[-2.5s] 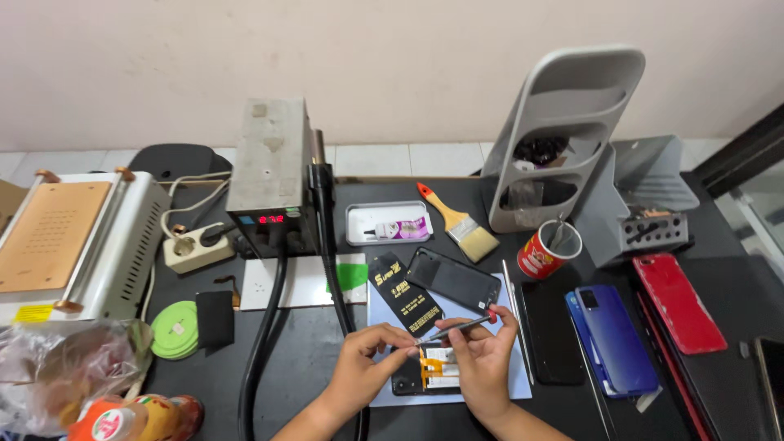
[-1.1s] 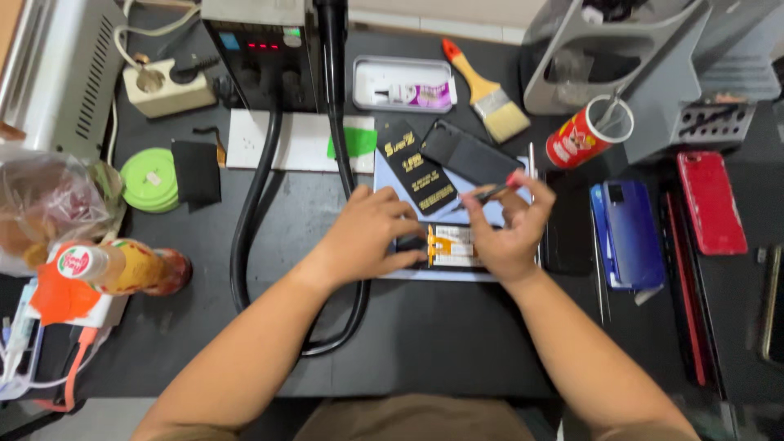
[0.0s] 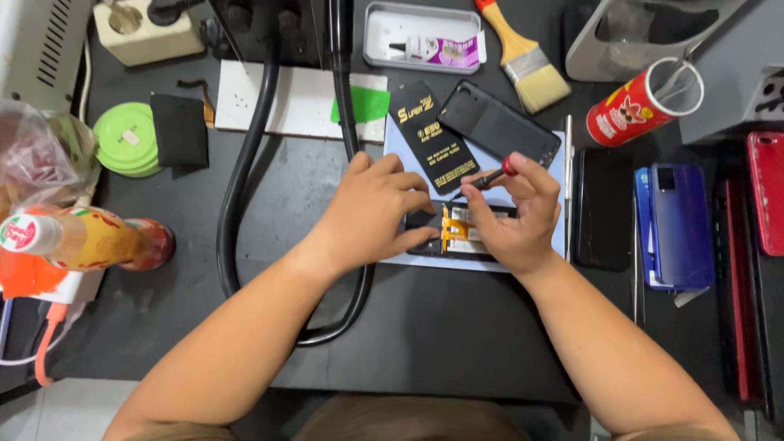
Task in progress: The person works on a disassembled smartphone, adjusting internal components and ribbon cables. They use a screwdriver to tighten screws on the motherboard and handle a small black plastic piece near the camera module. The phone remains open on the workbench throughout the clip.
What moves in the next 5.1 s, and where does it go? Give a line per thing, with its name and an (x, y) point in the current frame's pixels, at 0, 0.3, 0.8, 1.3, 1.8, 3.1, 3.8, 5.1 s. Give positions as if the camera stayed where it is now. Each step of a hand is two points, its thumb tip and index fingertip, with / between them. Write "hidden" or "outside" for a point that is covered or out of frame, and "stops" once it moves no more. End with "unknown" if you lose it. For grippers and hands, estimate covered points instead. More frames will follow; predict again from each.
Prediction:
black screwdriver with red cap: (485, 181) (480, 177) (472, 183) (472, 179) (474, 174) (460, 191) (451, 193) (489, 194)
left hand: (431, 234)/(424, 211) (433, 234)/(425, 209) (431, 233)/(424, 210) (430, 233)/(424, 209) (430, 236)/(421, 211) (430, 237)/(423, 211) (429, 237)/(424, 214) (443, 214)/(438, 209)
right hand: (469, 186)/(512, 156) (464, 188)/(506, 154) (458, 193)/(496, 164) (465, 191)/(494, 169) (464, 187)/(500, 156) (452, 204)/(485, 179) (446, 212)/(466, 186) (470, 208)/(528, 183)

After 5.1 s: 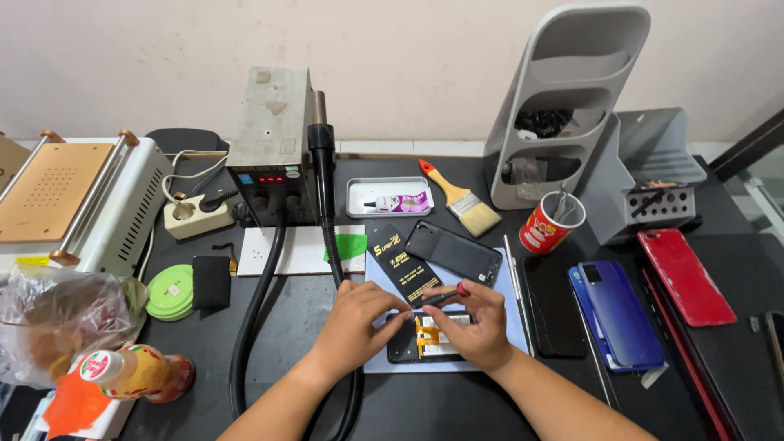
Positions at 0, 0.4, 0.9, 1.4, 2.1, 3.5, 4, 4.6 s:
black screwdriver with red cap: (439, 298) (437, 295) (442, 292) (445, 296) (446, 297) (428, 309) (413, 313) (408, 311)
left hand: (406, 317)/(402, 314) (398, 313)/(398, 308) (396, 313)/(394, 307) (402, 319)/(393, 314) (405, 322)/(397, 304) (401, 351)/(398, 311) stops
right hand: (430, 311)/(461, 284) (429, 309)/(462, 285) (432, 304)/(466, 282) (433, 306)/(474, 285) (436, 307)/(473, 285) (420, 318)/(443, 295) (419, 319)/(426, 295) (408, 319)/(414, 297)

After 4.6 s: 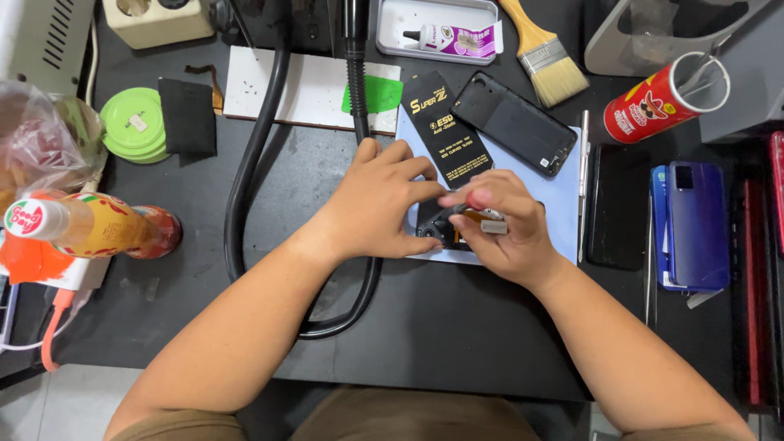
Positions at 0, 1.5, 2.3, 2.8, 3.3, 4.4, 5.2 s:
black screwdriver with red cap: (461, 207) (455, 225) (465, 221) (457, 235) (458, 225) (489, 216) (495, 217)
left hand: (434, 250)/(438, 201) (432, 250)/(436, 207) (440, 248)/(446, 206) (436, 246)/(441, 206) (437, 244)/(443, 205) (446, 212)/(443, 206) (446, 213)/(442, 207)
right hand: (453, 214)/(479, 193) (446, 234)/(472, 218) (449, 233)/(480, 215) (450, 242)/(469, 233) (443, 237)/(469, 224) (470, 218)/(525, 219) (472, 218)/(533, 223)

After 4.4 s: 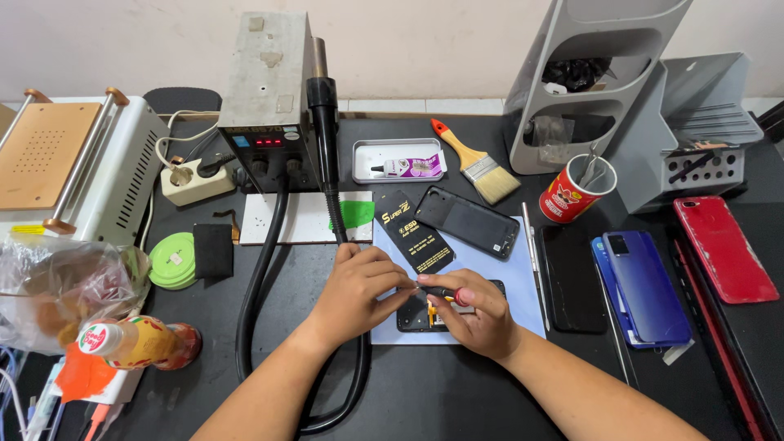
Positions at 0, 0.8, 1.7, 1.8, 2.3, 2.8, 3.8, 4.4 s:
black screwdriver with red cap: (439, 292) (443, 292) (454, 288) (456, 288) (451, 287) (455, 286) (465, 285) (463, 284)
right hand: (430, 297)/(457, 289) (432, 297)/(464, 290) (442, 294)/(485, 290) (444, 293)/(487, 289) (443, 293)/(480, 289) (443, 293)/(485, 289) (453, 289)/(494, 283) (451, 289)/(489, 282)

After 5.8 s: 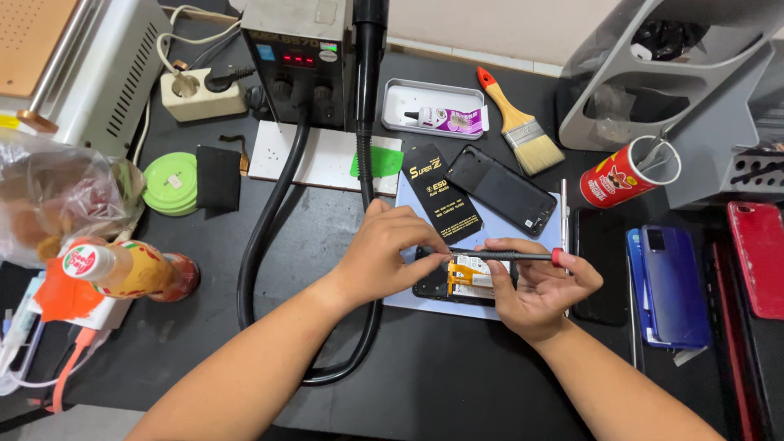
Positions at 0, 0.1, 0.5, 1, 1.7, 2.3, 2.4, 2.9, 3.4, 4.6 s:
black screwdriver with red cap: (510, 256) (506, 255) (504, 255) (497, 251) (477, 259) (474, 264) (474, 263) (479, 271) (470, 280) (464, 274)
left hand: (441, 261)/(437, 256) (441, 262)/(437, 257) (446, 268)/(442, 251) (430, 292)/(443, 251) stops
right hand: (492, 262)/(544, 257) (491, 261)/(544, 256) (486, 264)/(542, 255) (484, 262)/(531, 239) (465, 273)/(497, 251) (461, 277)/(494, 257) (460, 277)/(493, 257) (462, 287)/(491, 267) (458, 291)/(483, 277) (458, 282)/(477, 271)

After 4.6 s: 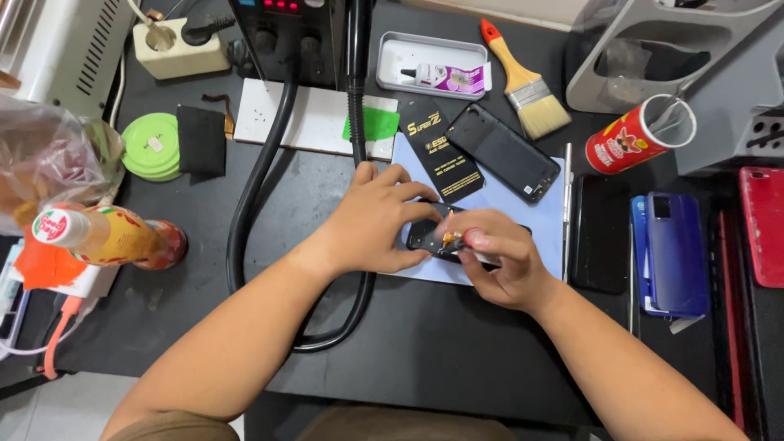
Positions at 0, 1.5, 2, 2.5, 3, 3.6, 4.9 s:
black screwdriver with red cap: (461, 243) (455, 248) (458, 249) (454, 250) (443, 256) (485, 223) (491, 228)
left hand: (422, 257)/(433, 224) (425, 251)/(429, 224) (427, 253)/(433, 225) (427, 252)/(433, 226) (430, 254)/(433, 228) (441, 246)/(439, 228) (435, 237)/(429, 228)
right hand: (455, 251)/(475, 240) (447, 256)/(473, 244) (451, 255)/(476, 246) (448, 262)/(469, 248) (440, 261)/(457, 250) (467, 237)/(520, 221) (471, 235)/(527, 233)

